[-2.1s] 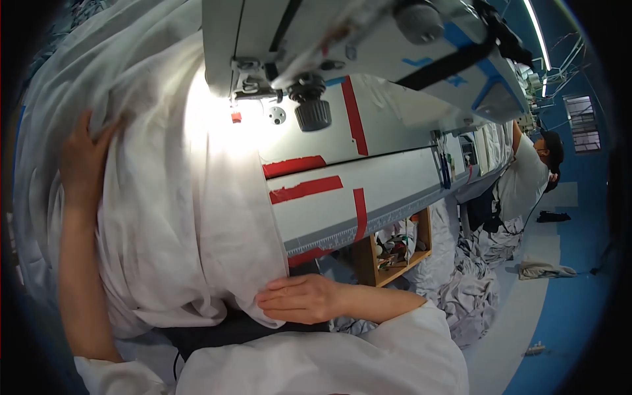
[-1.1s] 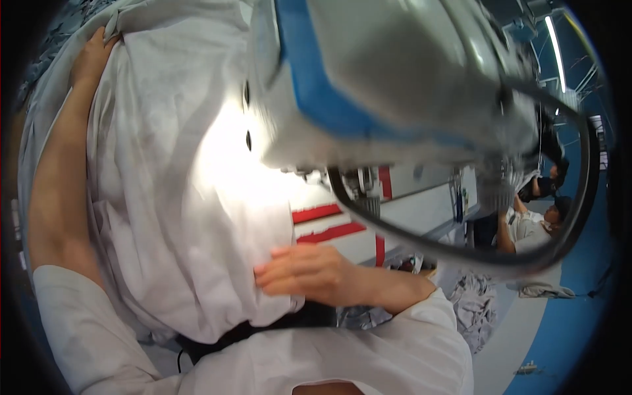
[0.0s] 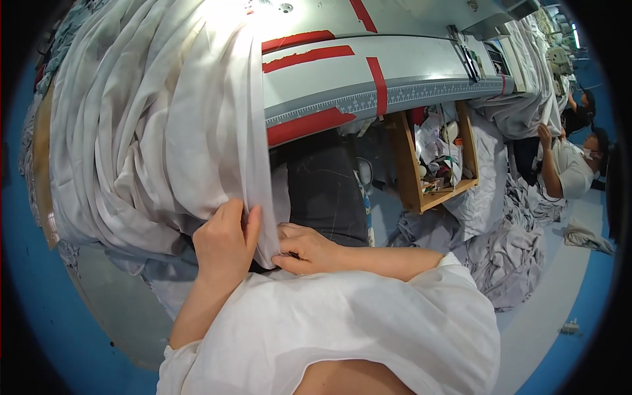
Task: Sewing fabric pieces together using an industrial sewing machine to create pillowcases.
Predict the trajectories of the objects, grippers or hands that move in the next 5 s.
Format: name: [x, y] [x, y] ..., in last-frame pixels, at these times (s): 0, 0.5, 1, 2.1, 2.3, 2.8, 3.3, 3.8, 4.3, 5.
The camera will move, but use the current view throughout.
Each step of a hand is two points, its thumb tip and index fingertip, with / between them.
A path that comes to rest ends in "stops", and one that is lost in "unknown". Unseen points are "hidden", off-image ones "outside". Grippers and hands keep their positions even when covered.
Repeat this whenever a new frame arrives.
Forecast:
large white fabric: [168, 138] [177, 133] [179, 113] [188, 35] [197, 41] [186, 80] [174, 123] [171, 128] [168, 121] [188, 74]
left hand: [256, 213]/[247, 210] [287, 236]/[282, 240] [281, 184]/[275, 183] outside outside [210, 55]/[198, 17] [206, 173]/[196, 139] [283, 217]/[274, 224] [297, 222]/[286, 220] [131, 48]/[127, 47]
right hand: [273, 258]/[281, 253] [307, 261]/[312, 259] [305, 197]/[284, 189] [277, 125]/[260, 123] [273, 107]/[257, 106] [283, 76]/[263, 61] [272, 252]/[265, 252] [281, 247]/[292, 257] [304, 199]/[293, 191] [295, 176]/[281, 171]

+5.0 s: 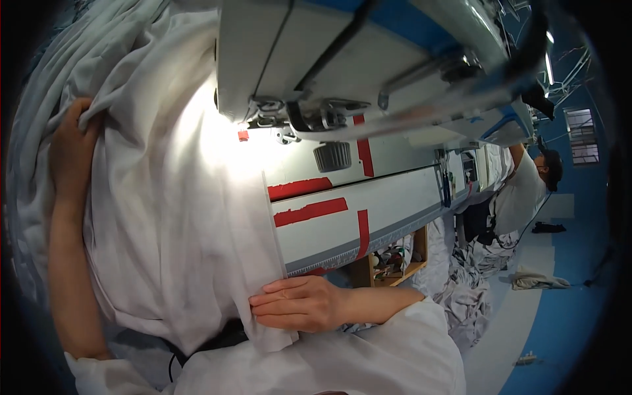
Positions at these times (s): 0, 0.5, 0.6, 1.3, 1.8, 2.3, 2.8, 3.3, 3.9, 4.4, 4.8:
large white fabric: [163, 193] [159, 176] [155, 172] [123, 140] [116, 136] [117, 123] [112, 116] [107, 145] [114, 205] [143, 242] [155, 248]
left hand: [96, 112]/[92, 105] [105, 44]/[98, 43] [106, 37]/[98, 37] [109, 214]/[107, 175] [229, 257]/[234, 188] [219, 223]/[225, 159] [210, 194]/[208, 145] [108, 90]/[117, 54] [91, 239]/[85, 192] [59, 185]/[42, 147] [156, 242]/[153, 211]
right hand: [278, 318]/[266, 316] [264, 270]/[252, 266] [262, 260]/[250, 255] [251, 209]/[234, 205] [269, 220]/[247, 203] [265, 192]/[250, 171] [266, 194]/[257, 176] [259, 179]/[266, 175] [173, 361]/[151, 321] [254, 323]/[243, 293] [252, 354]/[239, 340]

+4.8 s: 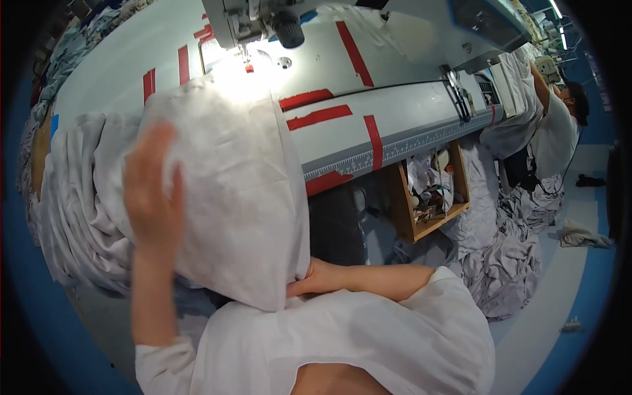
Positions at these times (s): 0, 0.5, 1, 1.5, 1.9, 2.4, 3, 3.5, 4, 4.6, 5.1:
large white fabric: [188, 197] [178, 200] [177, 200] [169, 193] [199, 185] [207, 172] [207, 172] [213, 163] [223, 169] [225, 165] [217, 153]
narrow white ribbon strip: hidden hidden hidden hidden [316, 145] [290, 143] [245, 154] [205, 141] hidden hidden hidden
left hand: [177, 164]/[171, 129] [271, 242]/[261, 252] [284, 259]/[274, 263] [282, 254]/[272, 260] [304, 235]/[298, 198] [294, 153]/[319, 151] [265, 112]/[265, 102] [222, 98]/[231, 83] [222, 94]/[228, 85] [223, 103]/[238, 84] [215, 95]/[225, 87]
right hand: [281, 291]/[270, 279] [284, 298]/[285, 294] [310, 90]/[309, 88] [287, 17]/[286, 9] [318, 172]/[318, 168] [306, 74]/[291, 64] [278, 101]/[266, 81] [304, 59]/[310, 53] [276, 124]/[292, 79] [268, 102]/[260, 94] [282, 69]/[286, 59]

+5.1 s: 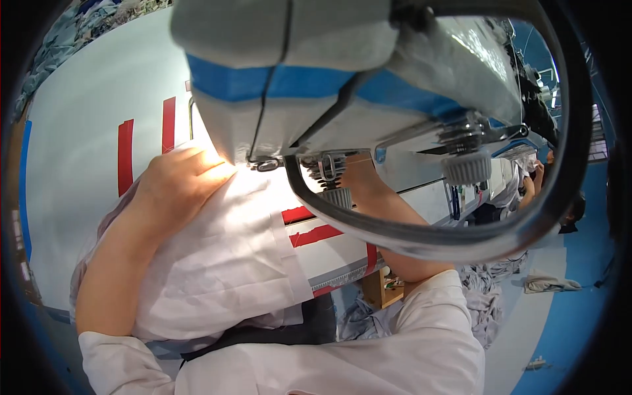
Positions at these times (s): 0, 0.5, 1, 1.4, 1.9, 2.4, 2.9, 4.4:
large white fabric: [212, 252] [209, 267] [198, 314] [208, 327] [209, 288] [208, 239] [200, 214] [164, 245]
left hand: [213, 179]/[226, 172] [196, 301]/[190, 258] [258, 353]/[249, 351] [287, 363]/[270, 372] [245, 260]/[241, 253] [187, 77]/[177, 73] [191, 33]/[181, 30] [75, 112]/[69, 120]
right hand: [294, 165]/[299, 145] [318, 320]/[315, 296] [269, 373]/[272, 370] [277, 372]/[282, 367] [291, 336]/[281, 334] [286, 333]/[276, 331] [279, 303]/[267, 303] [198, 320]/[199, 293]

